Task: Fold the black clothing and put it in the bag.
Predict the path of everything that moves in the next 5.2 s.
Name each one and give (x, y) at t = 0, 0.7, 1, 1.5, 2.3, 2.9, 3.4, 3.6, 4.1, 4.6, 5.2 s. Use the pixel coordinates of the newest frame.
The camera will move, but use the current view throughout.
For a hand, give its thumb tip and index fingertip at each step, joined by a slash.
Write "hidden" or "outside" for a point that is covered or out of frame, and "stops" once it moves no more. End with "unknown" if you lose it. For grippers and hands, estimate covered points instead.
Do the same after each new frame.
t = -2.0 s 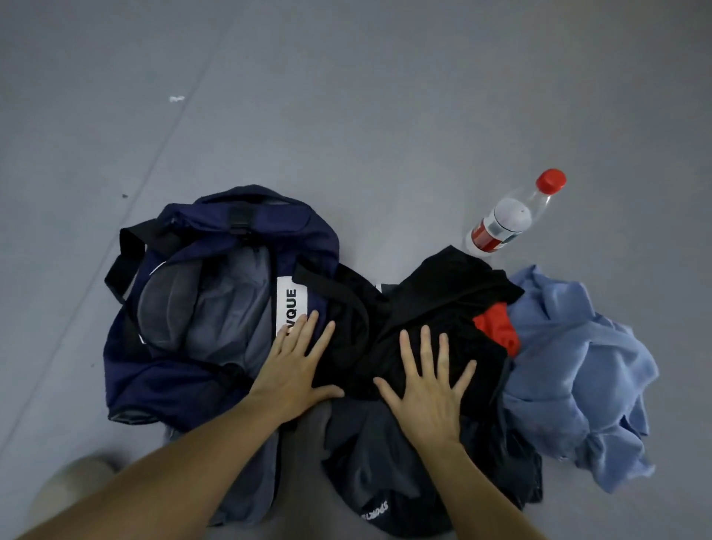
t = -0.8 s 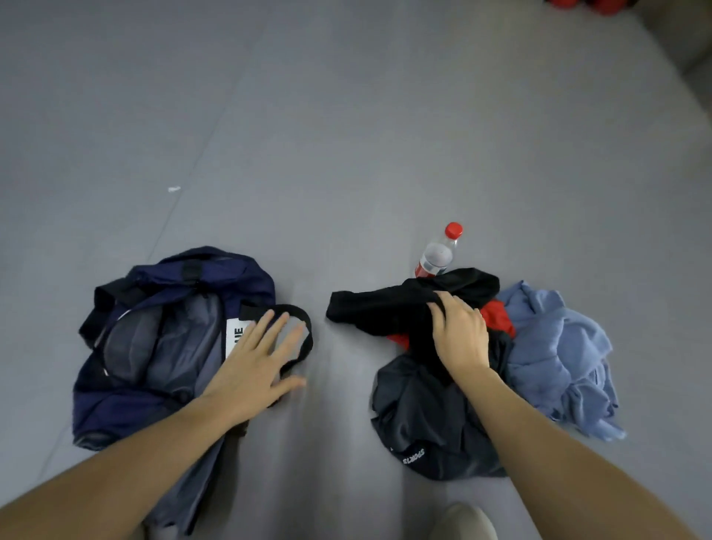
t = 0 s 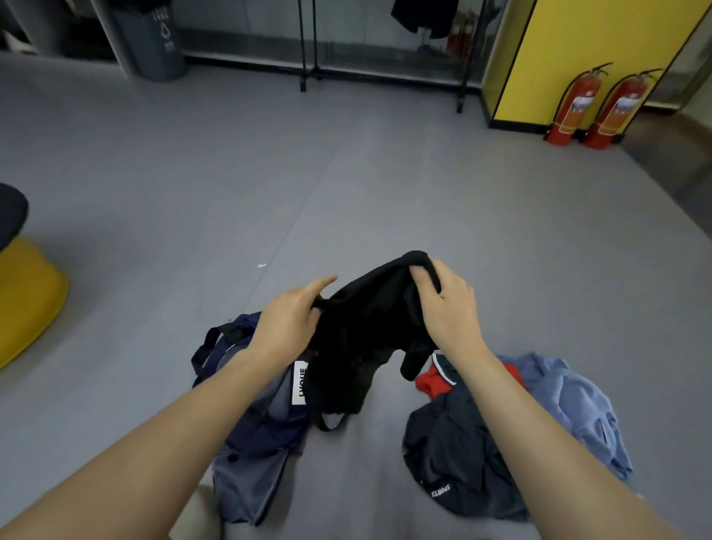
black shorts with red stripes: (367, 323) (393, 320) (393, 320) (380, 343) (364, 351) (366, 355) (343, 351) (343, 353) (351, 352) (363, 341) (389, 274)
left hand: (310, 306)/(331, 270) (389, 330)/(376, 299) (403, 358)/(391, 293) (351, 292)/(365, 265) (365, 295)/(365, 287) (349, 293)/(365, 287) (353, 293)/(362, 284) (350, 290)/(361, 282) (345, 304)/(355, 284) (314, 294)/(334, 280) (340, 257)/(361, 245)
right hand: (417, 266)/(406, 274) (410, 269)/(397, 271) (415, 284)/(403, 271) (376, 293)/(367, 275) (362, 292)/(368, 291) (396, 311)/(388, 286) (383, 317)/(365, 280) (370, 317)/(362, 278) (398, 299)/(377, 278) (427, 305)/(414, 299) (454, 269)/(448, 252)

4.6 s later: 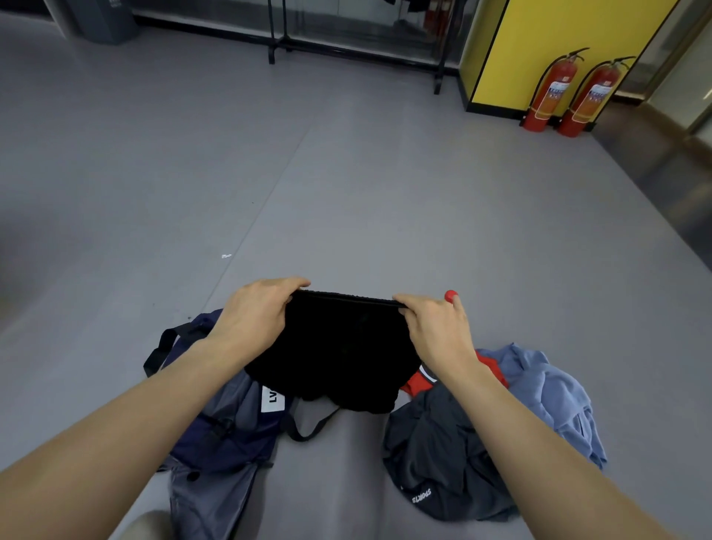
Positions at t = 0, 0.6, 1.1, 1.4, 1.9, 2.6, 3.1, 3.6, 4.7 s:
black shorts with red stripes: (339, 349) (369, 270) (355, 367) (355, 363) (342, 374) (338, 388) (332, 386) (304, 388) (351, 387)
left hand: (282, 296)/(306, 279) (312, 252)/(336, 237) (321, 443)/(319, 407) (306, 436)/(304, 402) (261, 457)/(279, 425) (408, 451)/(392, 410) (380, 455)/(380, 404) (284, 481)/(272, 423) (355, 448)/(353, 421)
right hand: (412, 306)/(397, 299) (443, 266)/(436, 247) (384, 455)/(381, 424) (393, 451)/(391, 417) (408, 471)/(405, 445) (393, 341)/(402, 326) (391, 328)/(401, 320) (281, 328)/(280, 311) (371, 478)/(367, 441)

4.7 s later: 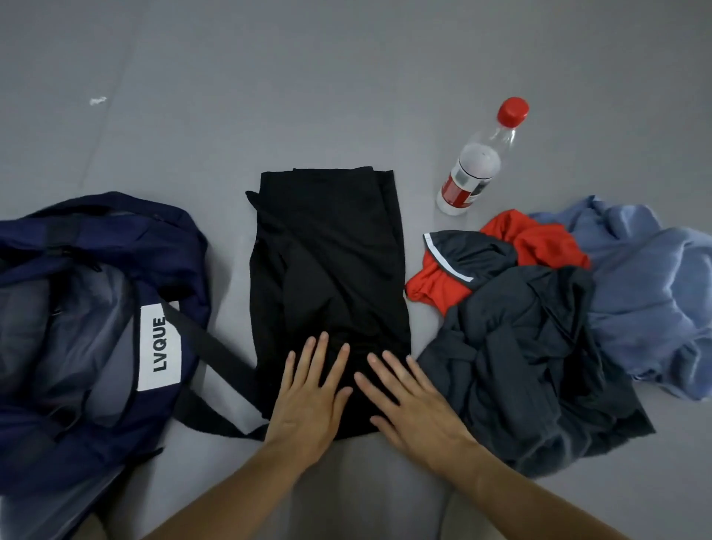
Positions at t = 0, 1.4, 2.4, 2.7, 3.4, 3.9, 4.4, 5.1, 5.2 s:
black shorts with red stripes: (330, 295) (330, 279) (327, 273) (329, 267) (322, 259) (323, 258) (316, 280) (318, 274) (320, 279)
left hand: (344, 384)/(339, 343) (327, 414)/(329, 371) (328, 380)/(329, 323) (318, 349)/(325, 317) (313, 335)/(326, 307) (316, 328)/(318, 281) (318, 318)/(303, 275) (307, 327)/(315, 280) (307, 328)/(315, 284)
right hand: (372, 419)/(363, 370) (369, 400)/(365, 371) (354, 372)/(354, 318) (360, 372)/(356, 327) (342, 348)/(346, 294) (363, 331)/(354, 295) (373, 329)/(348, 297) (356, 329)/(347, 287) (355, 331)/(346, 295)

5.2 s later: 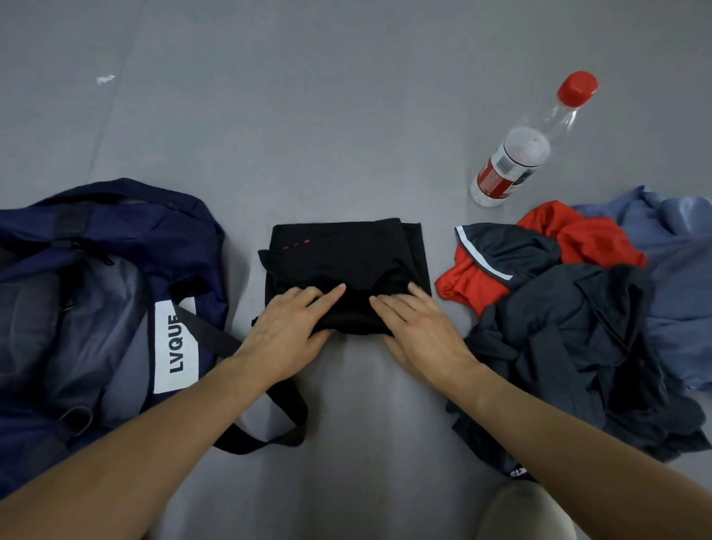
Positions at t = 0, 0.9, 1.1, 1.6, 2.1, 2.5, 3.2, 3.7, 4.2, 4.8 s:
black shorts with red stripes: (346, 276) (342, 292) (342, 289) (347, 301) (347, 295) (335, 288) outside outside outside outside
left hand: (332, 328)/(341, 281) (340, 337)/(331, 274) (334, 322)/(331, 290) (331, 293)/(317, 260) (344, 319)/(341, 264) (312, 299)/(326, 256) (29, 307)/(22, 256) outside outside outside
right hand: (383, 332)/(374, 293) (364, 328)/(366, 273) (372, 330)/(363, 281) (369, 305)/(378, 268) (363, 321)/(360, 270) (358, 316)/(347, 261) (64, 278)/(24, 224) outside outside (50, 356)/outside

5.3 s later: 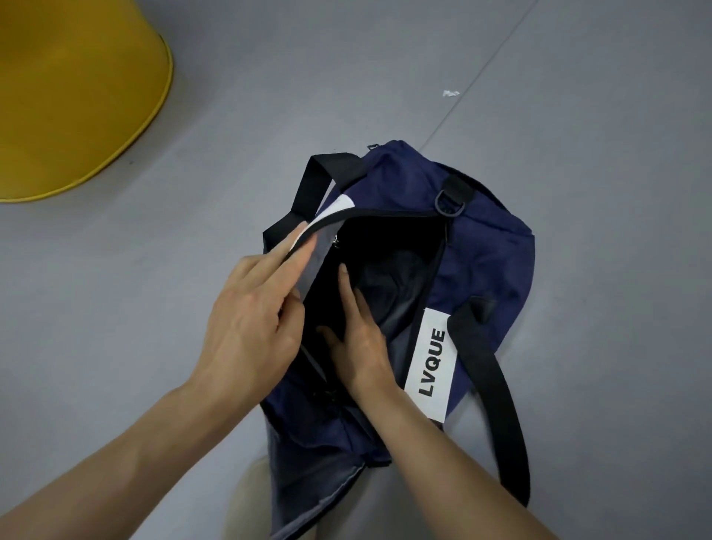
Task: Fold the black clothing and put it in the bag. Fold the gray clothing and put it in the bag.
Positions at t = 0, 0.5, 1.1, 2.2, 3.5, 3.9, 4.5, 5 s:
navy duffel bag: (395, 301) (384, 295) (341, 278) stops
black shorts with red stripes: (326, 312) (318, 310) (410, 318) hidden hidden hidden hidden hidden
left hand: (284, 296)/(308, 235) (299, 300)/(313, 237) (596, 418)/(574, 272) outside unknown
right hand: (325, 325)/(340, 261) (287, 312)/(327, 246) (571, 410)/(599, 294) outside unknown

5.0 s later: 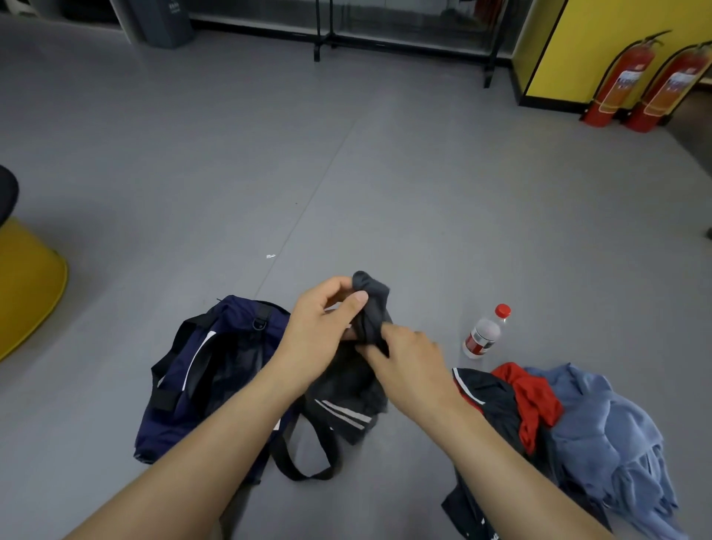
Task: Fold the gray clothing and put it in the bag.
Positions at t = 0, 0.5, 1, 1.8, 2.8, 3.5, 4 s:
gray shirt with white stripes: (356, 362) (359, 356) (341, 369) (353, 381) (358, 385) (393, 400) (405, 412)
left hand: (361, 295)/(372, 290) (350, 315)/(353, 315) (351, 288)/(367, 290) (357, 321)/(370, 315) (306, 337)/(287, 349) (323, 318)/(321, 297) (327, 333)/(337, 343)
right hand: (359, 342)/(375, 353) (377, 305)/(379, 298) (359, 314)/(371, 308) (386, 342)/(385, 286) (432, 332)/(470, 348) (489, 329)/(524, 356) (502, 341)/(512, 345)

